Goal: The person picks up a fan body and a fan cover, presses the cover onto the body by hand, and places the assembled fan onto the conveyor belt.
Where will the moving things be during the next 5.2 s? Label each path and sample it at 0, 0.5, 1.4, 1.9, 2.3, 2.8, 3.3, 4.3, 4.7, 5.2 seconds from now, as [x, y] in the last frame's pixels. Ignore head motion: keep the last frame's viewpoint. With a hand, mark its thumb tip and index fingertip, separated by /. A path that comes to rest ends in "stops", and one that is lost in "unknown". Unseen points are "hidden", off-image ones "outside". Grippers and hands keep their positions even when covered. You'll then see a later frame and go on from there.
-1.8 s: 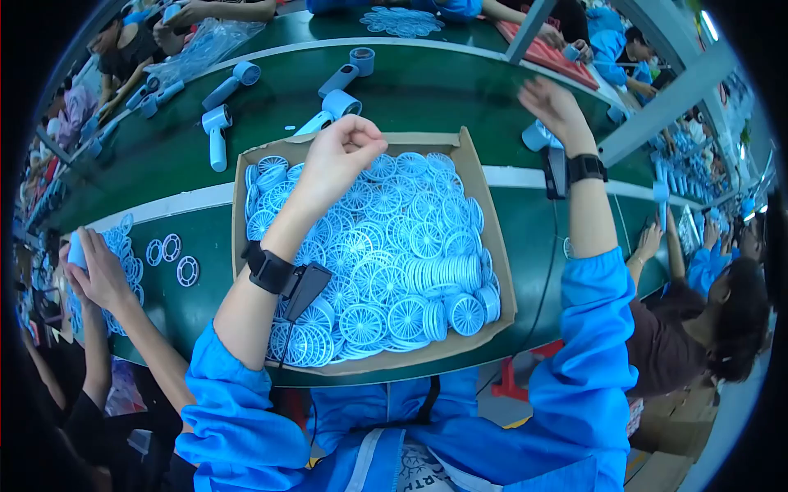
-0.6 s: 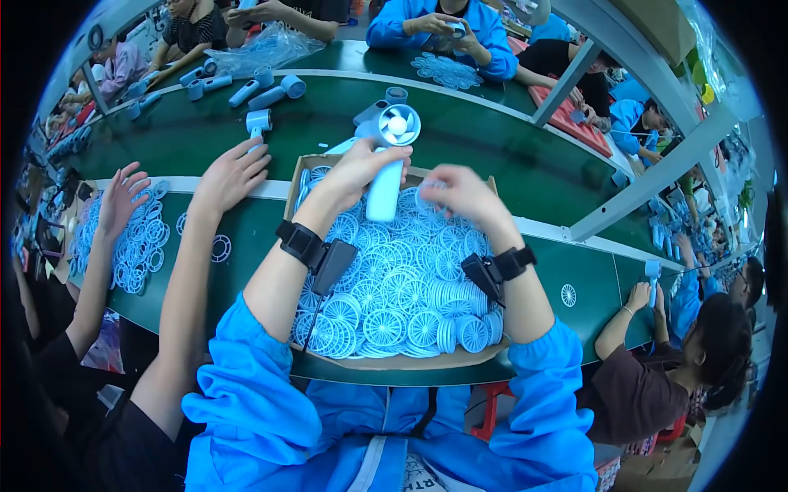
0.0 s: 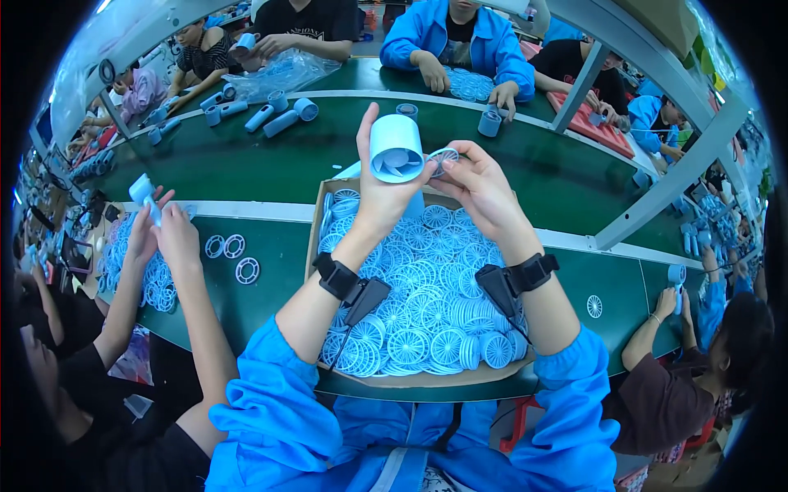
light blue handheld fan body: [399, 160] [404, 162] [415, 197] [418, 200] [423, 203] [436, 192] [442, 194] [431, 178] [431, 177] [512, 181]
round blue spoked fan cover: [443, 161] [448, 175] [431, 173] [433, 173] [431, 172] [443, 167] [447, 174] [414, 153] hidden hidden
left hand: [437, 167]/[376, 108] [439, 172]/[405, 111] [434, 195]/[401, 145] [431, 194]/[402, 145] [439, 200]/[406, 152] [435, 175]/[425, 141] [458, 198]/[443, 145] [391, 143]/[408, 130] [385, 142]/[404, 135] [425, 185]/[431, 180]
right hand: [450, 157]/[441, 147] [468, 170]/[436, 166] [427, 197]/[430, 173] [429, 197]/[432, 174] [431, 194]/[433, 173] [444, 176]/[446, 146] [463, 162]/[449, 147] [400, 217]/[395, 221] [398, 216]/[398, 219] [484, 178]/[477, 186]

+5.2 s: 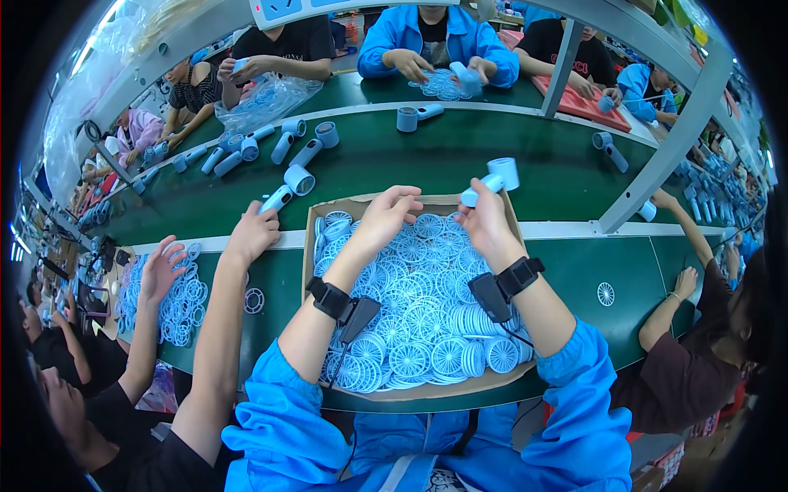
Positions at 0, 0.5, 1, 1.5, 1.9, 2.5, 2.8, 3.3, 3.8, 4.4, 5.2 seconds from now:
light blue handheld fan body: [491, 182] [472, 143] [431, 163] [408, 165] stops
left hand: [412, 197]/[418, 190] [419, 208]/[429, 206] [421, 208]/[430, 209] [416, 228]/[416, 214] [423, 247]/[416, 219] [427, 254]/[419, 225] [430, 266]/[429, 230] [434, 269]/[427, 231] [427, 272]/[426, 224] [427, 259]/[431, 225] [433, 248]/[426, 211]
right hand: [472, 179]/[467, 188] [477, 167]/[484, 148] [454, 181]/[452, 165] [439, 192]/[431, 201] [431, 220]/[430, 213] [427, 227]/[423, 221] [427, 250]/[419, 227] [433, 254]/[423, 231] [433, 250]/[419, 227] [437, 248]/[418, 226] [417, 237]/[407, 202]

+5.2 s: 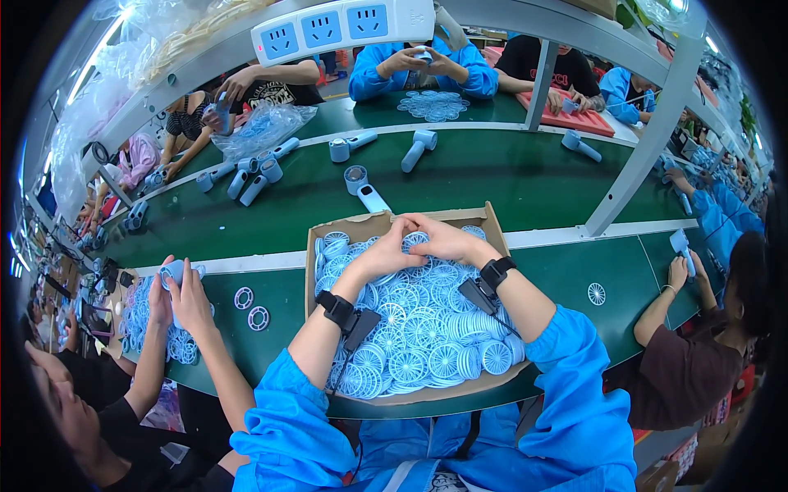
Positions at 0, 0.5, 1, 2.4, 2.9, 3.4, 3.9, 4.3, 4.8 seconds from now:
stack of blue spoked fan covers: [416, 242] [420, 239] [422, 249] [422, 236] [419, 240] [417, 235] [418, 232] [421, 237] [419, 222]
left hand: [425, 263]/[417, 229] [416, 288]/[404, 244] [415, 291]/[408, 244] [403, 281]/[413, 260] [405, 233]/[401, 218] [413, 230]/[407, 219] [431, 226]/[412, 207] [432, 254]/[421, 204] [436, 239]/[416, 194]
right hand: [410, 253]/[399, 221] [419, 248]/[406, 228] [423, 264]/[409, 244] [419, 243]/[404, 230] [417, 235]/[404, 228] [414, 242]/[399, 223] [412, 227]/[398, 216] [413, 217]/[400, 216] [419, 223]/[409, 205]

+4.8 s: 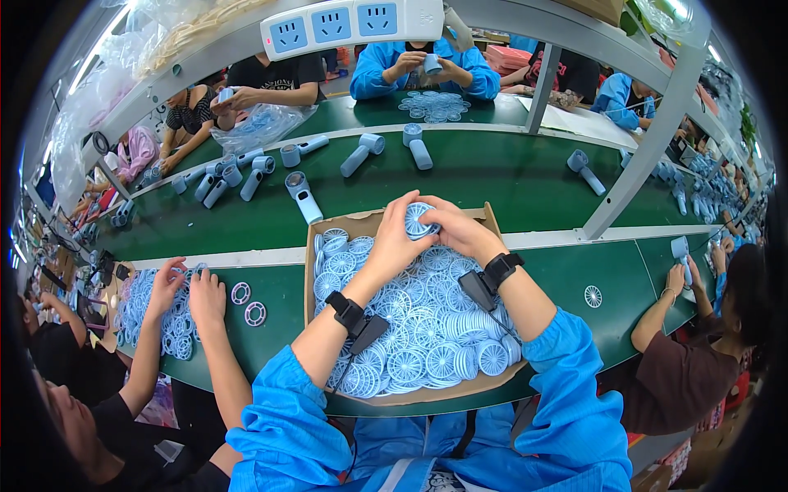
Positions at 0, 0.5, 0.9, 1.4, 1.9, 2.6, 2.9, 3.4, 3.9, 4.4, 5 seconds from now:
stack of blue spoked fan covers: [420, 221] [422, 224] [426, 225] [430, 235] [429, 233] [414, 222] [410, 225] [411, 220] [419, 223] stops
left hand: [436, 238]/[417, 193] [435, 237]/[422, 202] [444, 240]/[430, 203] [444, 248]/[438, 214] [439, 236]/[431, 215] [428, 225]/[418, 205] [428, 225]/[419, 212] [421, 211]/[419, 204] [429, 221]/[424, 204] [436, 231]/[427, 209] [430, 228]/[426, 209]
right hand: [419, 221]/[409, 204] [416, 223]/[406, 207] [416, 226]/[406, 207] [421, 228]/[404, 206] [418, 222]/[400, 208] [421, 209]/[403, 198] [421, 218]/[404, 200] [421, 213]/[402, 207] [427, 187]/[398, 205] [434, 184]/[400, 205] [433, 183]/[397, 205]

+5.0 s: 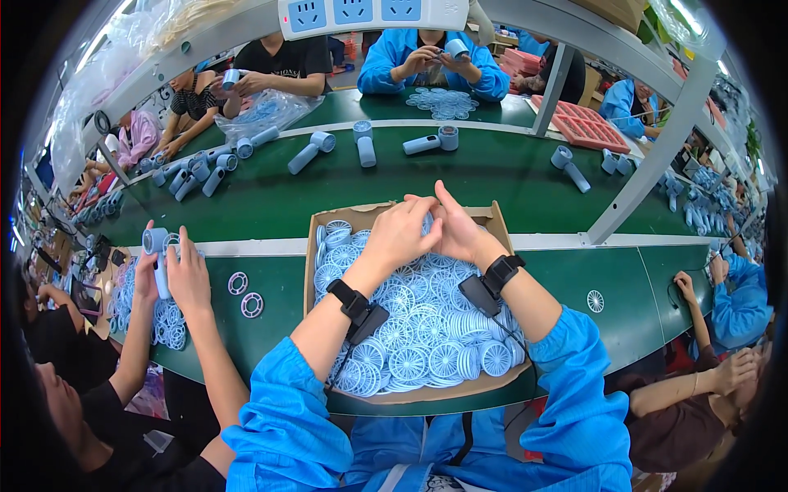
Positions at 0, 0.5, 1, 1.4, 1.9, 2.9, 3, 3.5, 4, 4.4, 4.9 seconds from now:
stack of blue spoked fan covers: [427, 223] [416, 211] [416, 214] [414, 212] [412, 216] [410, 215] [399, 217] [420, 216] [432, 211] [423, 222] hidden
left hand: [437, 224]/[433, 204] [428, 209]/[421, 188] [419, 204]/[419, 194] [415, 201]/[414, 193] [400, 194]/[406, 191] [411, 203]/[413, 195] [408, 204]/[411, 195] [408, 191]/[410, 189] [416, 189]/[421, 190] [413, 192]/[416, 193] [444, 202]/[443, 201]
right hand: [441, 178]/[403, 199] [422, 197]/[402, 209] [416, 208]/[405, 192] [416, 207]/[405, 194] [416, 207]/[407, 198] [410, 206]/[401, 196] [410, 210]/[401, 197] [424, 210]/[415, 196] [432, 199]/[421, 185] [429, 202]/[414, 196] [448, 192]/[431, 193]

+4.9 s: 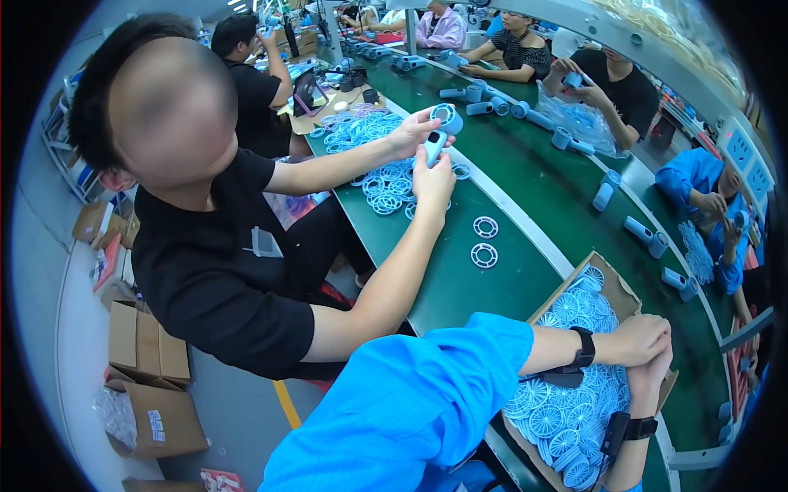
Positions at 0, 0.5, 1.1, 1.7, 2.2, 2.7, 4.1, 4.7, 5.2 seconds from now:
left hand: [664, 339]/[662, 336] [673, 322]/[671, 321] [659, 288]/[659, 283] [628, 325]/[630, 324] [627, 325]/[636, 324] [624, 303]/[630, 297] [638, 312]/[633, 311] [631, 319]/[646, 315] [623, 325]/[644, 316]
right hand: [663, 331]/[654, 319] [667, 329]/[656, 315] [668, 331]/[666, 320] [673, 407]/[679, 401] [666, 393]/[672, 389] [672, 382]/[674, 375] [673, 368]/[666, 364] [672, 368]/[665, 364] [700, 383]/[696, 372]

